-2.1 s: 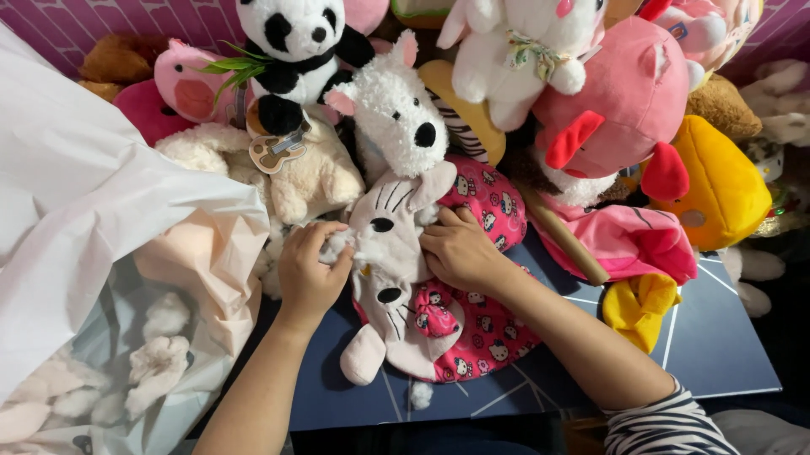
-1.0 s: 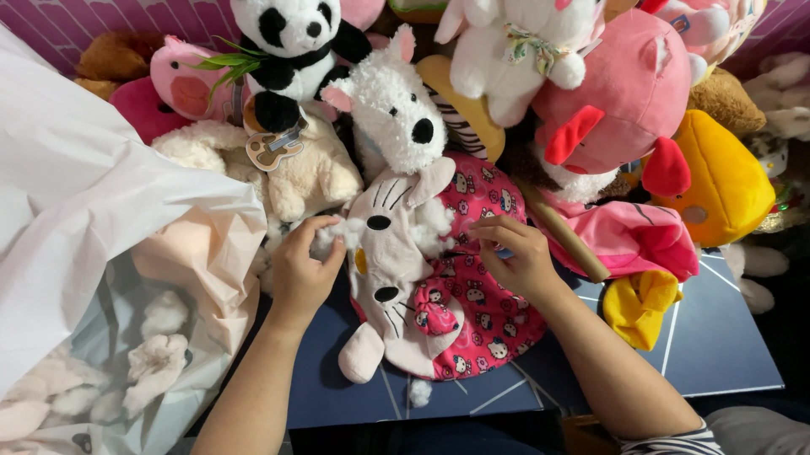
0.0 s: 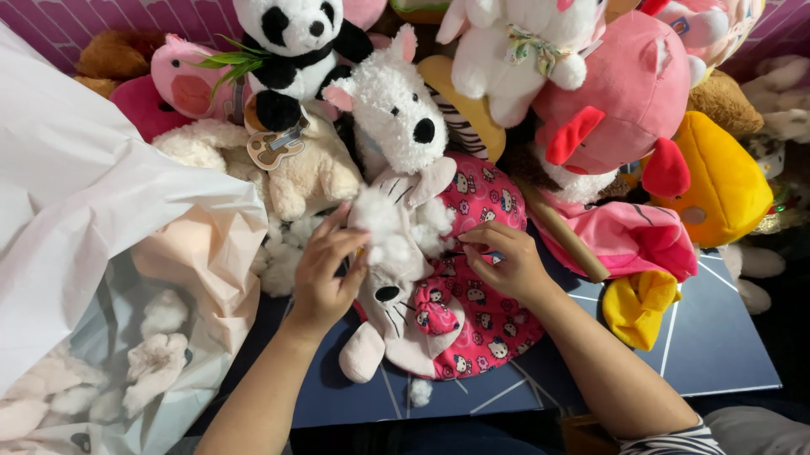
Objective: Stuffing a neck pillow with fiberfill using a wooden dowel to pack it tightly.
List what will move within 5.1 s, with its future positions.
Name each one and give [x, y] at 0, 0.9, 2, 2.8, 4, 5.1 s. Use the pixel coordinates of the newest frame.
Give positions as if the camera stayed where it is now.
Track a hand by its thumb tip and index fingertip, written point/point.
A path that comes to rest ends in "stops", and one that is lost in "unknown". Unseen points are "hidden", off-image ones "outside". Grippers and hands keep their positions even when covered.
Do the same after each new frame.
wooden dowel: [566, 236] [566, 236] [566, 236] [566, 236] [566, 236] [519, 250]
clump of white fiberfill: [381, 227] [437, 269] [434, 230] [433, 229] [425, 229] [430, 220]
left hand: [369, 248]/[374, 237] [331, 234]/[339, 226] [341, 242]/[341, 226] [342, 241]/[342, 226] [341, 243]/[340, 227] [410, 258]/[394, 254]
right hand: [465, 244]/[461, 241] [445, 281]/[446, 274] [442, 223]/[439, 222] [429, 235]/[429, 219] [429, 239]/[420, 228] [562, 276]/[556, 249]

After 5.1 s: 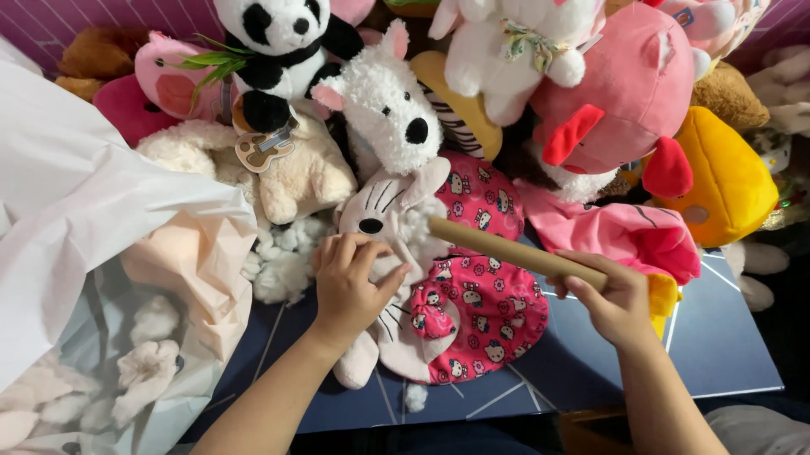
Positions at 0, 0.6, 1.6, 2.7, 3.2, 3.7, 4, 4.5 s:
wooden dowel: [516, 253] [481, 237] [495, 227] [456, 248] [532, 229] [493, 240] [457, 256] [523, 234]
left hand: [404, 262]/[388, 257] [396, 245]/[383, 252] [396, 251]/[390, 257] [400, 262]/[393, 219] [395, 253]/[386, 241] [371, 258]/[378, 254] [371, 261]/[380, 259] [398, 252]/[388, 259]
right hand: [560, 279]/[554, 251] [511, 234]/[501, 220] [528, 232]/[517, 217] [469, 271]/[454, 255] [599, 218]/[591, 215] [530, 231]/[529, 223] [477, 257]/[474, 241] [581, 221]/[575, 215]

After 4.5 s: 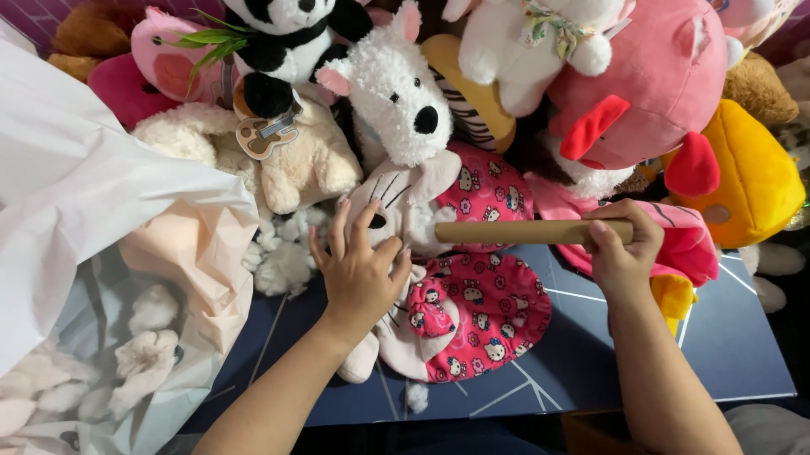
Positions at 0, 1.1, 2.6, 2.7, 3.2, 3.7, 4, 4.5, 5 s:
wooden dowel: [533, 231] [495, 232] [489, 224] [486, 226] [500, 228] [506, 234] [467, 254] [494, 221] [519, 217]
left hand: [404, 248]/[393, 255] [394, 270]/[390, 214] [363, 240]/[388, 206] [374, 243]/[399, 210] [387, 248]/[396, 210] [386, 249]/[392, 207] [395, 256]/[398, 210] [389, 258]/[397, 215] [380, 258]/[394, 224]
right hand: [595, 220]/[588, 213] [531, 226]/[528, 221] [518, 217]/[510, 210] [504, 218]/[498, 209] [528, 216]/[531, 207] [542, 213]/[544, 215] [471, 253]/[465, 240] [529, 212]/[522, 205] [572, 195]/[563, 196]

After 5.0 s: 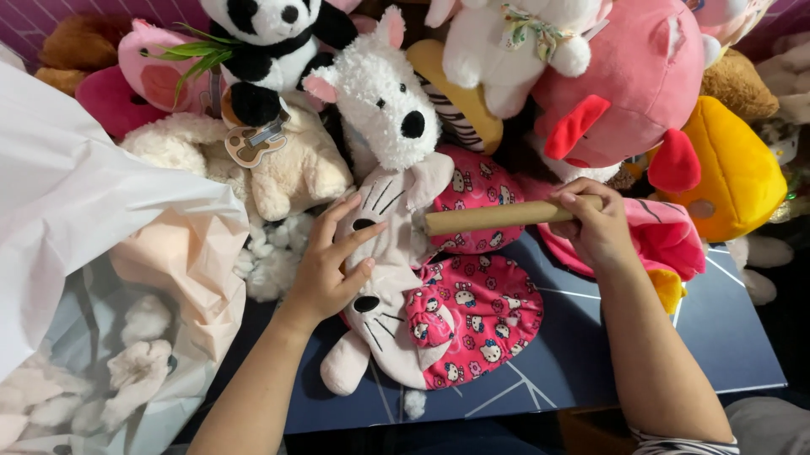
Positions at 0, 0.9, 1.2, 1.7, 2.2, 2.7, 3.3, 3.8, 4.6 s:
pink and white Hello Kitty neck pillow: [419, 269] [427, 270] [424, 266] [432, 264] [441, 264] [426, 265] stops
wooden dowel: [511, 215] [481, 230] [548, 217] [508, 276] [512, 283] [518, 280] [508, 273] stops
left hand: [373, 260]/[386, 225] [402, 230]/[391, 232] [406, 226]/[391, 227] [398, 223]/[391, 229] [419, 233]/[422, 224] [381, 256]/[419, 226] [397, 254]/[411, 244] [395, 222]/[416, 225] [420, 247]/[423, 245]
right hand: [562, 192]/[553, 193] [497, 251]/[498, 239] [602, 195]/[615, 180] [536, 208]/[536, 215] [532, 211]/[533, 219] [543, 212]/[537, 218] [539, 209]/[531, 214] stops

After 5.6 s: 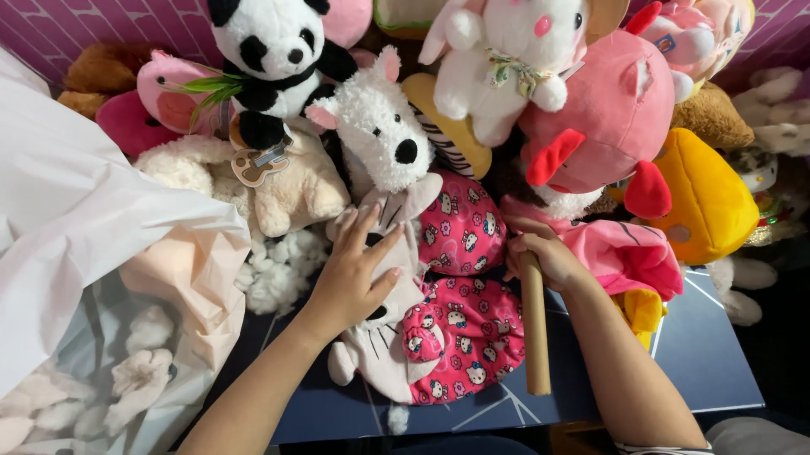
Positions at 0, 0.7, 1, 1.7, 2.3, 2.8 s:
wooden dowel: [535, 322] [530, 323] [555, 305] hidden hidden hidden
left hand: [395, 269]/[401, 228] [406, 216]/[413, 201] [413, 225]/[409, 218] [391, 244]/[394, 221] [360, 250]/[368, 218] [363, 280]/[354, 237]
right hand: [515, 246]/[497, 218] [514, 250]/[499, 219] [526, 241]/[508, 221] [429, 231]/[447, 230] [430, 250]/[433, 243] [499, 243]/[522, 208]

